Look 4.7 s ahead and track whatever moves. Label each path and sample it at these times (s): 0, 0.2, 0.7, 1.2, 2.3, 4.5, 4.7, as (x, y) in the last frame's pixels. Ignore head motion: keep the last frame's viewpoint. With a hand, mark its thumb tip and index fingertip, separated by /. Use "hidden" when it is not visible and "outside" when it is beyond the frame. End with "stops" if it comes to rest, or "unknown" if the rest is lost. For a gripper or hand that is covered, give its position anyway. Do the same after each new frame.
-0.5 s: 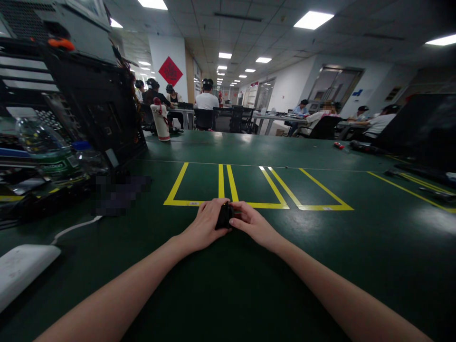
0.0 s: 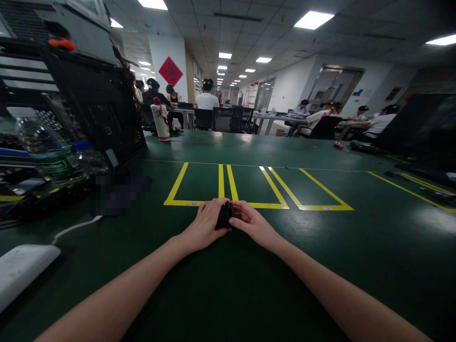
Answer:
small black device: (224, 218) (224, 218) (224, 217) (224, 217) (224, 215) hidden outside
right hand: (233, 221)/(229, 206) (232, 228)/(230, 210) (233, 224)/(229, 207) (233, 222)/(230, 207) (236, 227)/(236, 217) unknown

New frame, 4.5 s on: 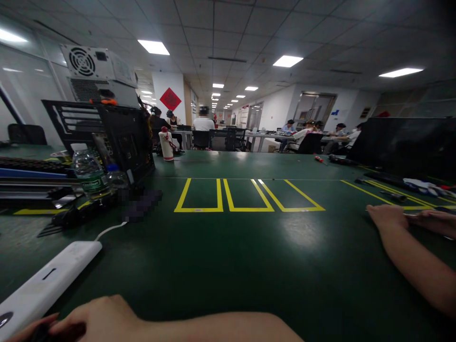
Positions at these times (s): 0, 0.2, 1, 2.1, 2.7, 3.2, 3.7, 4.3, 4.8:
small black device: hidden (91, 307) (226, 211) (220, 213) stops

